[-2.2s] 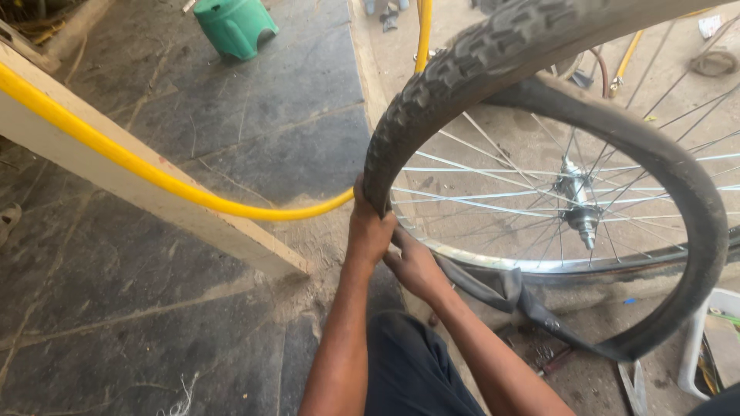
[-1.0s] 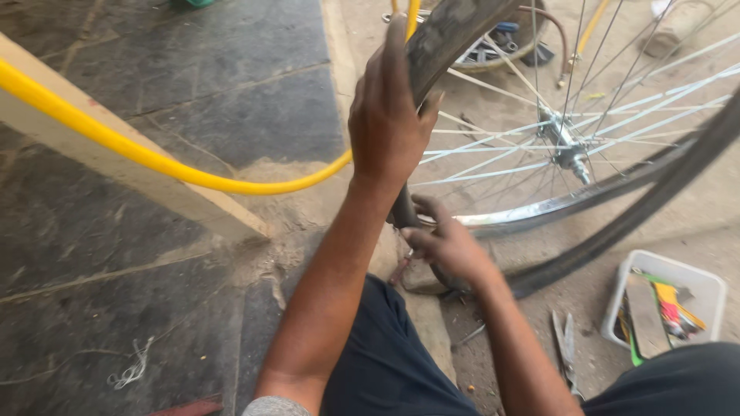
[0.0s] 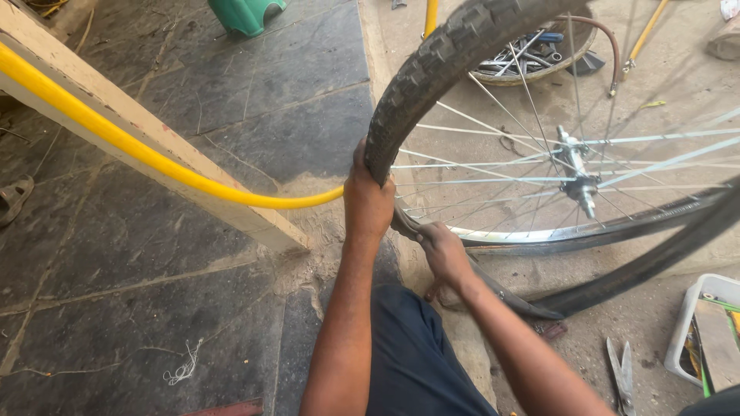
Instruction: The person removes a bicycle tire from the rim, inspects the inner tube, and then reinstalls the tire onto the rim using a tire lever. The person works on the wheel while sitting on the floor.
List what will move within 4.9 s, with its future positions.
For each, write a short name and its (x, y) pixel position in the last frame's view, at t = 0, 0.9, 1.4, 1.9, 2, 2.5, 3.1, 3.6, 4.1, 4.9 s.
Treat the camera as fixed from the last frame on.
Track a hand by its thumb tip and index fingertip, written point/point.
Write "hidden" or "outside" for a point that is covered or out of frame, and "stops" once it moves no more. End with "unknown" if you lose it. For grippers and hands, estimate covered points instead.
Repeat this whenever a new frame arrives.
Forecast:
spoked bicycle wheel with knobby tire: (575, 171) (559, 181) (627, 171) (591, 175) (584, 176) (582, 171) (587, 177) (588, 175) (629, 173) (600, 163)
black rubber inner tube: (630, 275) (650, 249) (658, 242) (628, 246) (630, 241) (649, 235) (634, 247) (619, 255) (612, 245) (629, 234)
left hand: (384, 177)/(365, 133) (399, 206)/(385, 199) (482, 119)/(451, 56) (432, 159)/(402, 108) (425, 163)/(399, 108) (422, 160)/(398, 105) (422, 162)/(396, 106) (422, 181)/(395, 155) (501, 126)/(467, 66) (434, 149)/(403, 91)
right hand: (417, 235)/(416, 229) (460, 242)/(454, 239) (439, 225)/(440, 215) (459, 214)/(462, 204) (444, 217)/(447, 206) (437, 220)/(431, 215) (415, 225)/(412, 209) (454, 228)/(447, 218) (432, 238)/(447, 214) (446, 202)/(448, 197)

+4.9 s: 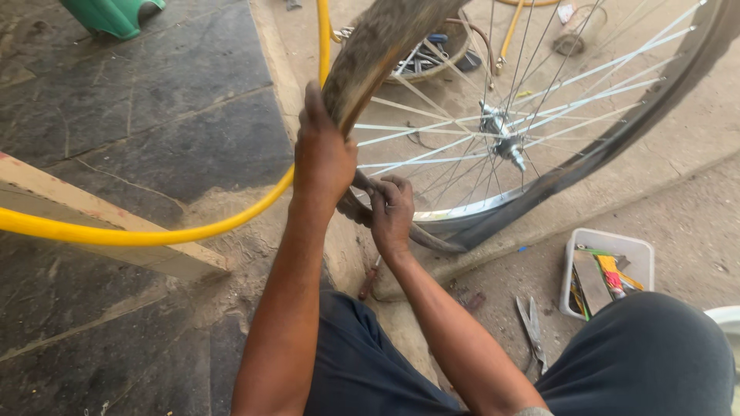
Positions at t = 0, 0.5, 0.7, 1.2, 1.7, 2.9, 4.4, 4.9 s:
spoked bicycle wheel with knobby tire: (502, 135) (477, 145) (472, 149) (475, 143) (473, 149) (468, 145) stops
black rubber inner tube: (532, 199) (513, 208) (510, 208) (513, 202) (519, 202) (523, 196) (529, 190) (500, 201)
left hand: (349, 138)/(307, 76) (323, 163)/(286, 110) (316, 169)/(280, 118) (324, 162)/(284, 118) (317, 173)/(275, 128) (317, 172)/(278, 127) (322, 176)/(276, 134) (318, 189)/(293, 163)
right hand: (369, 193)/(371, 187) (345, 213)/(339, 213) (340, 233)/(327, 207) (380, 239)/(389, 219) (396, 230)/(396, 221) (398, 228)/(402, 222) (428, 228)/(426, 226) (425, 241)/(425, 227)

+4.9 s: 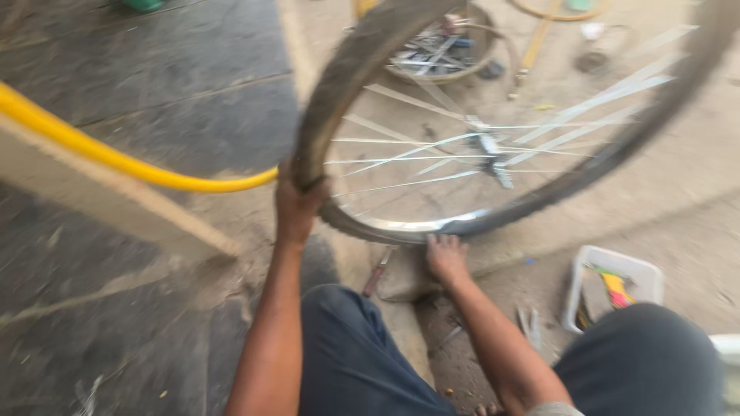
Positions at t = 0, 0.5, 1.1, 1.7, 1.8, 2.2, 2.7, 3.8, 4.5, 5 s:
spoked bicycle wheel with knobby tire: (488, 150) (523, 142) (519, 145) (501, 144) (500, 144) (520, 152) (504, 150) (556, 138) (537, 137) (536, 138)
black rubber inner tube: (509, 213) (488, 223) (489, 227) (499, 222) (511, 213) hidden hidden hidden hidden hidden
left hand: (333, 182)/(310, 154) (422, 53)/(386, 36) (425, 74)/(386, 51) (434, 84)/(384, 52) (436, 82)/(385, 44) (429, 125)/(379, 49) (366, 130)/(343, 108) (455, 54)/(423, 44) (428, 73)/(392, 51) (447, 96)/(407, 58)
right hand: (430, 245)/(431, 231) (400, 238)/(402, 226) (418, 242)/(412, 234) (399, 254)/(398, 245) (439, 242)/(437, 237) (444, 246)/(448, 231) (381, 247)/(391, 247) (402, 166)/(399, 149) (368, 168)/(368, 158) outside

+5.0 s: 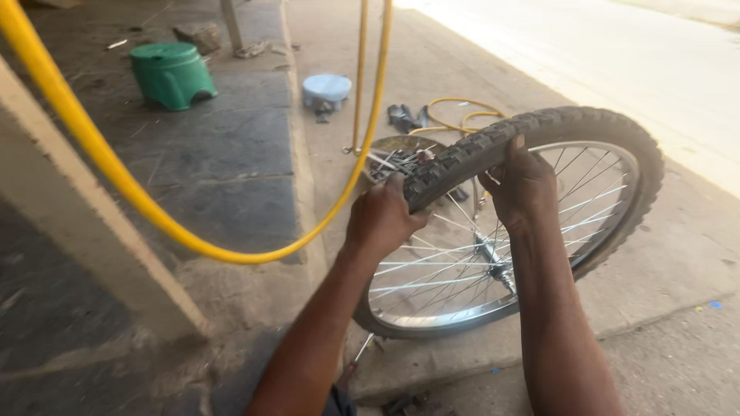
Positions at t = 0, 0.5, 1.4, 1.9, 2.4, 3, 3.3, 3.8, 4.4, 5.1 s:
spoked bicycle wheel with knobby tire: (495, 261) (491, 257) (494, 259) (485, 259) (498, 241) (489, 262) (489, 263) (492, 264) (484, 258) (517, 262)
left hand: (427, 220)/(398, 188) (416, 197)/(404, 187) (425, 191)/(416, 179) (357, 295)/(336, 278) (445, 184)/(420, 176) (424, 195)/(388, 183) (430, 191)/(400, 184) (437, 186)/(413, 172) (369, 283)/(331, 267) (423, 237)/(407, 195)
right hand: (517, 140)/(502, 142) (506, 140)/(496, 140) (372, 237)/(376, 231) (350, 261)/(348, 244) (476, 160)/(489, 154) (412, 244)/(420, 226) (390, 235)/(385, 215) (377, 224)/(381, 216) (368, 225)/(373, 214) (458, 205)/(454, 179)

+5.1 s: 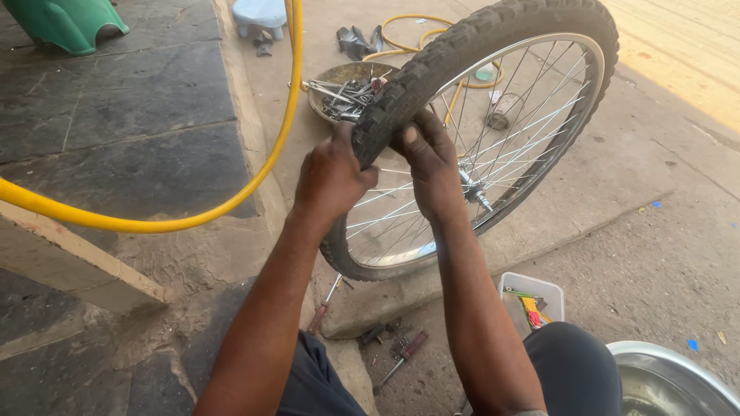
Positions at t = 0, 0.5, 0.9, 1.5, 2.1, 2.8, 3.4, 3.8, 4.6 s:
spoked bicycle wheel with knobby tire: (468, 185) (463, 182) (452, 188) (449, 190) (449, 190) (454, 194) (438, 193) (458, 195) (451, 200)
left hand: (374, 170)/(352, 127) (360, 171)/(365, 139) (337, 179)/(338, 146) (382, 110)/(363, 83) (353, 158)/(323, 130) (358, 156)/(326, 121) (295, 214)/(289, 216) (374, 152)/(344, 147) (347, 168)/(352, 158)
right hand: (404, 132)/(399, 103) (369, 124)/(378, 117) (342, 140)/(352, 126) (341, 148)/(346, 134) (329, 228)/(331, 206) (313, 220)/(313, 214) (327, 259)/(328, 245) (339, 234)/(334, 224) (311, 218)/(318, 217)

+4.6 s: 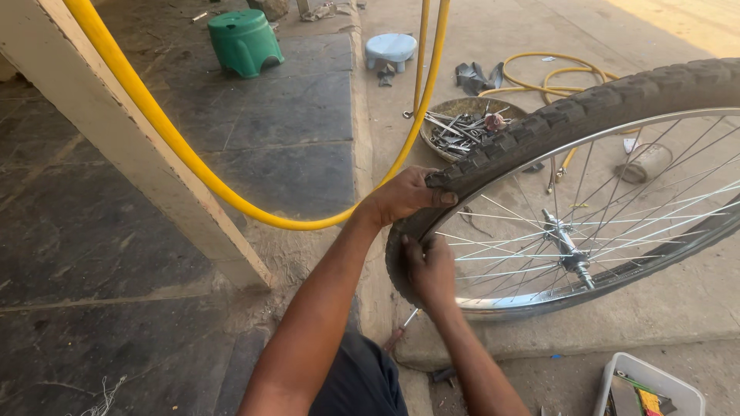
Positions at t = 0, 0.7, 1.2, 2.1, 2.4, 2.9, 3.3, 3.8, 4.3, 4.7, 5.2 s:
spoked bicycle wheel with knobby tire: (568, 248) (570, 249) (574, 247) (572, 242) (566, 241) (569, 237) (591, 243) (563, 255) (580, 262) (590, 261) (567, 256)
red-handled screwdriver used as tire lever: (400, 330) (400, 330) (407, 320) (471, 256) (455, 259) (436, 281) (374, 257) (476, 299) (485, 273) (409, 262) (404, 285)
left hand: (460, 198)/(464, 189) (487, 198)/(460, 186) (493, 196)/(469, 168) (486, 187)/(469, 176) (471, 191)/(455, 183) (472, 175)/(461, 171) (505, 186)/(472, 169) (412, 223)/(400, 214) (471, 190)/(444, 183) (487, 186)/(460, 178) (445, 189)/(422, 183)
right hand: (411, 240)/(417, 240) (432, 330)/(429, 332) (397, 342)/(402, 340) (505, 285)/(490, 277) (487, 286)/(476, 269) (417, 309)/(412, 308) (335, 255)/(330, 250) (474, 314)/(468, 300) (460, 282)/(451, 268) (354, 269)/(347, 273) (377, 298)/(379, 295)

